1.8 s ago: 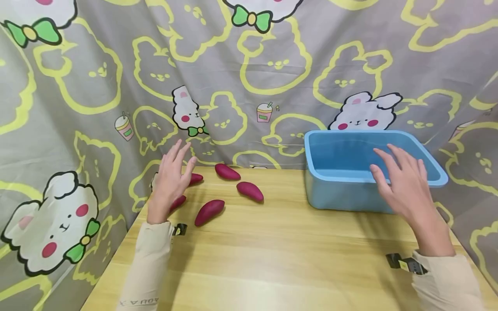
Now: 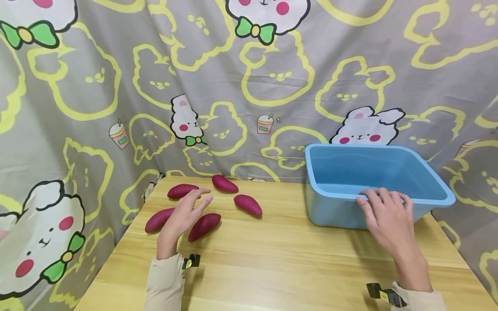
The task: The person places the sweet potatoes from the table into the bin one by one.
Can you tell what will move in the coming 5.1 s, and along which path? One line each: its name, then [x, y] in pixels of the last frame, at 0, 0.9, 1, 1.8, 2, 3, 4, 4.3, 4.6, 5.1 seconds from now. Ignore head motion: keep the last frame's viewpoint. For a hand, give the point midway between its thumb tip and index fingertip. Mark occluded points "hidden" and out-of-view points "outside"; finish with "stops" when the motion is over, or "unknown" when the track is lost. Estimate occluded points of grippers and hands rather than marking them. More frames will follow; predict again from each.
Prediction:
purple sweet potato: [205, 226] [205, 226] [205, 226] [206, 225] [206, 225] [208, 220] [209, 203] [209, 201] [211, 197] [213, 192]
left hand: [210, 196] [216, 211] [216, 212] [215, 225] [214, 227] [215, 220] [214, 201] [214, 199] [214, 192] [215, 188]

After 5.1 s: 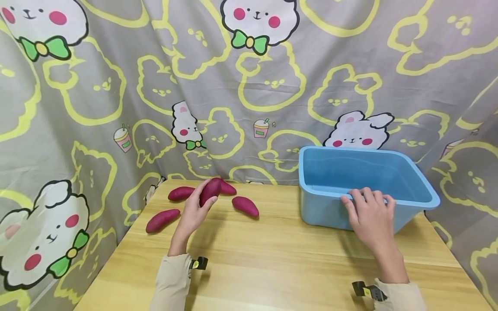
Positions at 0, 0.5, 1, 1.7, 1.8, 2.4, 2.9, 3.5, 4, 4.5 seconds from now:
purple sweet potato: [210, 192] [212, 189] [218, 183] [232, 178] [233, 177] [242, 177] [247, 176] [256, 173] [265, 175] [276, 175]
left hand: [212, 189] [215, 184] [220, 179] [234, 175] [236, 174] [245, 174] [251, 172] [259, 170] [267, 172] [276, 173]

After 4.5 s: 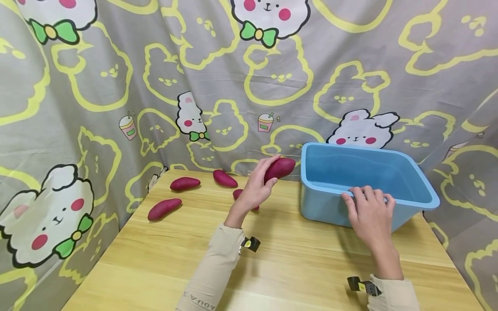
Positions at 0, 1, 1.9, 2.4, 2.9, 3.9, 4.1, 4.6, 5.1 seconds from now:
purple sweet potato: [279, 169] [295, 169] [314, 167] [321, 170] [322, 176] hidden hidden hidden hidden
left hand: [280, 167] [295, 167] [313, 165] [318, 168] [324, 173] [308, 169] [301, 171] [285, 176] [269, 179]

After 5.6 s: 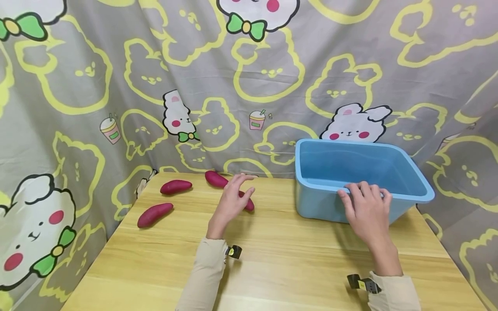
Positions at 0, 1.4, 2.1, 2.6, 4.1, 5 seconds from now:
purple sweet potato: [242, 200] [245, 196] [244, 199] [243, 197] [242, 183] [243, 180]
left hand: [255, 184] [246, 199] [244, 200] [244, 198] [243, 183] [244, 179]

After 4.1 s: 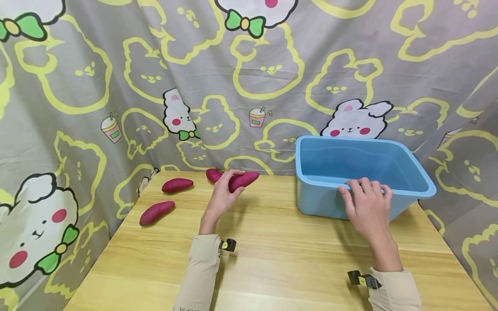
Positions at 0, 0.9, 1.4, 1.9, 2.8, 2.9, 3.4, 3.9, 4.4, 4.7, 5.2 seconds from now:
purple sweet potato: [243, 181] [243, 177] [244, 177] [246, 174] [257, 174] [259, 174] [271, 174] [277, 172] [290, 172] [297, 169] [310, 169]
left hand: [244, 181] [244, 177] [246, 176] [248, 174] [259, 173] [261, 173] [273, 173] [279, 169] [288, 172] [296, 169] [308, 167]

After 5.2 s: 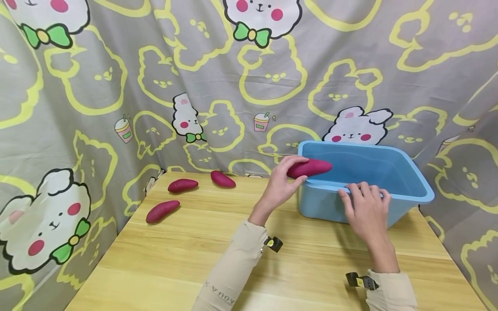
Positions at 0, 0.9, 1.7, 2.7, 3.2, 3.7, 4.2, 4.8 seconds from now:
left hand: [309, 169] [320, 173] [311, 179] [283, 186] [263, 185] [239, 182] [223, 181] [207, 180]

